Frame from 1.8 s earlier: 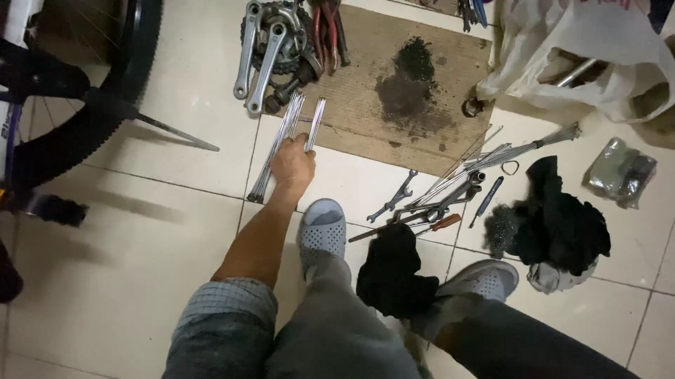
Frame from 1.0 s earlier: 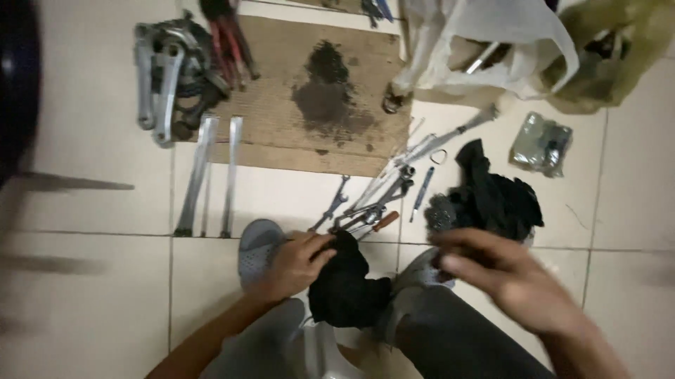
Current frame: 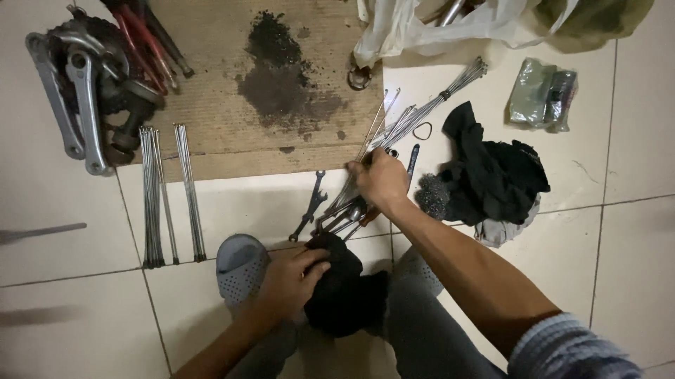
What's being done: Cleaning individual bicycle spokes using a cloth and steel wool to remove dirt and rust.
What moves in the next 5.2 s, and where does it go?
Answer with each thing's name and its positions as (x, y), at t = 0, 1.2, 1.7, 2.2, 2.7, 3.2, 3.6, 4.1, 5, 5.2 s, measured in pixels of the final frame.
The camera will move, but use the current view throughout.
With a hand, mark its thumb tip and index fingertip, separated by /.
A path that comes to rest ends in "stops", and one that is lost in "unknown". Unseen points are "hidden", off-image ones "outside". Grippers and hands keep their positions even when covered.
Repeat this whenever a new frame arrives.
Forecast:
single bicycle spoke: (364, 145) (367, 181) hidden hidden hidden hidden hidden hidden hidden hidden
left hand: (326, 265)/(329, 252) (339, 252)/(341, 234) outside unknown
right hand: (350, 162)/(370, 167) (368, 193)/(373, 181) unknown

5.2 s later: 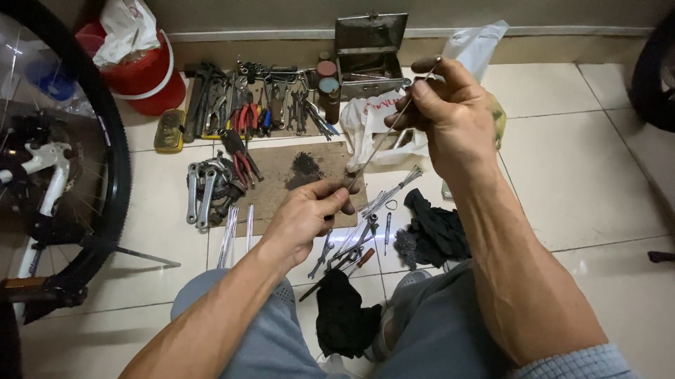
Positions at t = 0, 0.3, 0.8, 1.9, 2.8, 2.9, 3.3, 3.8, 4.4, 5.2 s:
single bicycle spoke: (392, 126) (394, 124) (400, 126) (398, 132) (401, 136) (399, 138) (399, 149) (338, 171) (356, 136) (361, 129)
steel wool pad: (405, 246) (405, 246) (405, 246) (405, 246) (405, 246) (405, 246) (405, 246) (405, 246) (399, 244) (430, 211)
dark crumpled rag: (436, 230) (436, 230) (436, 230) (436, 230) (436, 230) (436, 230) (436, 230) (436, 230) (436, 230) (395, 231)
left hand: (346, 193)/(358, 188) (347, 197)/(358, 190) (350, 200)/(361, 194) (358, 207)/(365, 196) (362, 219)/(366, 206) (363, 220)/(367, 207) (360, 217)/(367, 203) (326, 208)/(331, 202) (323, 207)/(325, 205) (327, 199)/(330, 192)
right hand: (413, 87)/(415, 67) (413, 83)/(415, 67) (423, 82)/(423, 72) (424, 82)/(416, 62) (420, 89)/(417, 80) (419, 91)/(416, 80) (422, 95)/(417, 73) (384, 202)/(386, 200) (404, 252)/(403, 242) (442, 208)/(434, 201)

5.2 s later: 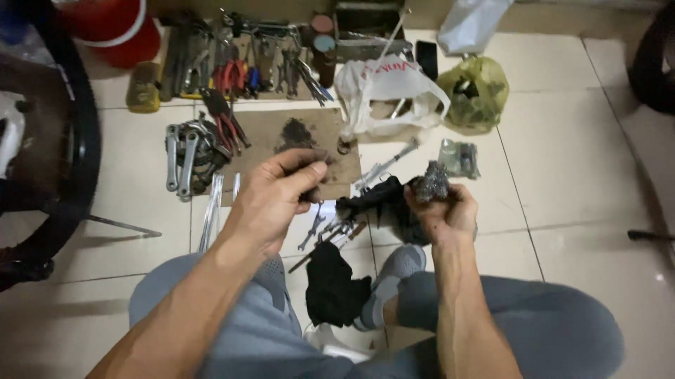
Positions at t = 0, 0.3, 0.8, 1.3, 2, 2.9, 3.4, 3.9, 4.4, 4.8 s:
single bicycle spoke: (365, 86) (375, 104) (388, 110) (401, 102) (422, 154) (409, 176) (410, 175) (407, 170) (410, 158) (416, 158)
steel wool pad: (430, 184) (449, 191) (404, 252) (427, 221) (403, 215) (404, 195) (437, 174) (443, 164) (403, 184) (417, 179)
dark crumpled rag: (395, 205) (413, 216) (458, 244) stops
left hand: (323, 167)/(326, 159) (333, 173)/(336, 164) (353, 164)/(354, 155) (354, 170)/(355, 160) (375, 193)/(377, 181) (365, 201)/(379, 193) (354, 204)/(364, 196) (352, 202)/(358, 191) (349, 198)/(356, 184) (352, 194)/(358, 181)
right hand: (443, 182)/(435, 174) (467, 199)/(469, 187) (415, 237)/(425, 243) (415, 218)/(436, 200) (401, 188)/(417, 162) (417, 158)/(432, 146) (466, 139)/(447, 136) (468, 130)/(457, 126) (430, 145)/(417, 136) (444, 141)/(434, 130)

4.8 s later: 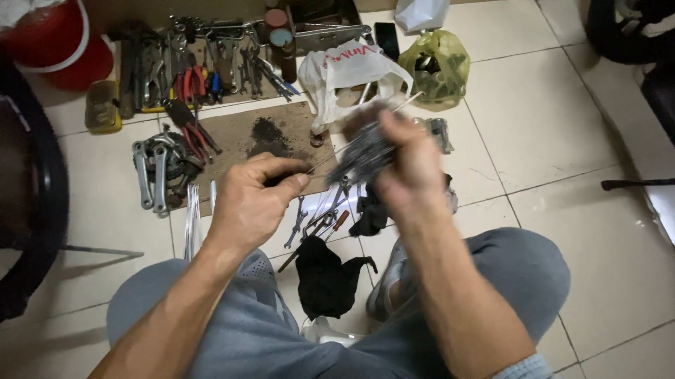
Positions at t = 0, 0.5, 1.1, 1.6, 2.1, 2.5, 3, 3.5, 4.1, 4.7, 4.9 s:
single bicycle spoke: (363, 134) (357, 139) (356, 138) (352, 141) (355, 143) (362, 147) (360, 141) (361, 130) (360, 131) (328, 154) (320, 164)
steel wool pad: (365, 154) (397, 133) (388, 140) (368, 152) (335, 177) (374, 150) (393, 137) (365, 150) (342, 175) (329, 211) (323, 218)
left hand: (304, 178)/(309, 165) (298, 181)/(302, 166) (294, 180)/(298, 165) (291, 182)/(296, 168) (298, 179)/(301, 166) (305, 180)/(311, 169) (304, 182)/(306, 167) (306, 178)/(310, 165) (308, 177)/(309, 169) (321, 149)/(319, 135) (321, 154)/(318, 141)
right hand: (387, 114)/(379, 105) (428, 93)/(403, 91) (414, 102)/(401, 98) (394, 114)/(383, 109) (354, 137)/(347, 129) (401, 117)/(389, 110) (425, 98)/(405, 91) (395, 109)/(379, 99) (353, 137)/(345, 122) (312, 174)/(315, 149) (296, 182)/(302, 147)

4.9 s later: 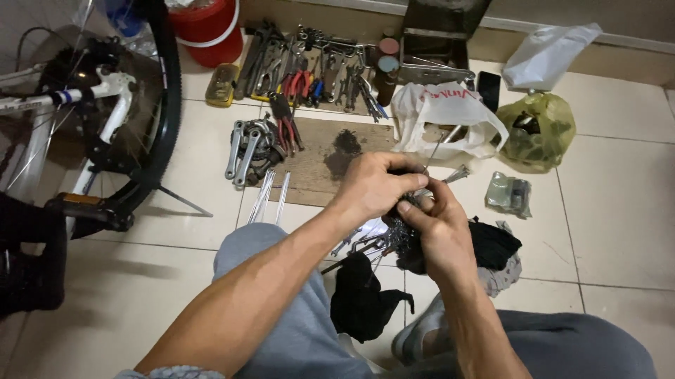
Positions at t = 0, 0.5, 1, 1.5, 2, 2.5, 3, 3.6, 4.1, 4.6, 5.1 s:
single bicycle spoke: (420, 189) (396, 196) (393, 200) (370, 196) (367, 198) (383, 193) (367, 178) (490, 117) (490, 153) (478, 160) (493, 158)
steel wool pad: (407, 240) (388, 255) (397, 247) (376, 263) (373, 266) (398, 245) (377, 266) (458, 184) (501, 172) (458, 193) (490, 183)
left hand: (426, 181)/(424, 168) (402, 147)/(400, 138) (400, 147)/(402, 144) (376, 126)/(378, 121) (369, 126)/(375, 119) (384, 131)/(386, 130) (367, 120)/(370, 113) (423, 172)/(425, 173) (428, 188)/(432, 182) (422, 183)/(432, 182) (419, 189)/(425, 182)
right hand: (395, 199)/(406, 169) (375, 235)/(384, 205) (383, 211)/(393, 178) (361, 240)/(364, 207) (361, 242)/(362, 212) (376, 208)/(378, 178) (362, 241)/(357, 217) (455, 149)/(465, 124) (533, 129)/(542, 108) (490, 145)/(490, 130) (535, 139)/(528, 124)

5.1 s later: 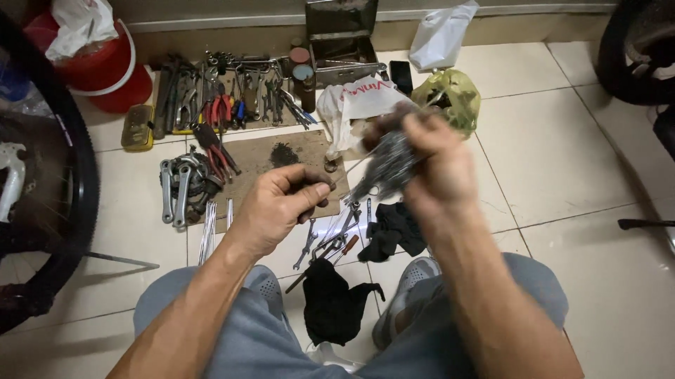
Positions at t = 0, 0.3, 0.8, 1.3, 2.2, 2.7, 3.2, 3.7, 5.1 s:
single bicycle spoke: (382, 143) (374, 149) (367, 148) (383, 140) (376, 150) (389, 148) (387, 160) (355, 179) (304, 204)
steel wool pad: (388, 165) (362, 177) (354, 184) (373, 171) (362, 188) (389, 171) (421, 151) (357, 204) (326, 263)
left hand: (326, 187)/(331, 180) (327, 182)/(329, 176) (327, 183)/(327, 176) (331, 187)/(329, 175) (333, 189)/(328, 175) (333, 196)/(341, 187) (332, 196)/(333, 183) (325, 160)/(328, 170) (297, 148)/(292, 133)
right hand: (409, 118)/(405, 105) (384, 131)/(378, 118) (378, 137)/(372, 124) (395, 135)/(384, 120) (381, 145)/(376, 130) (416, 129)/(405, 116) (451, 113)/(440, 100) (357, 165)/(360, 145) (307, 243)/(306, 228)

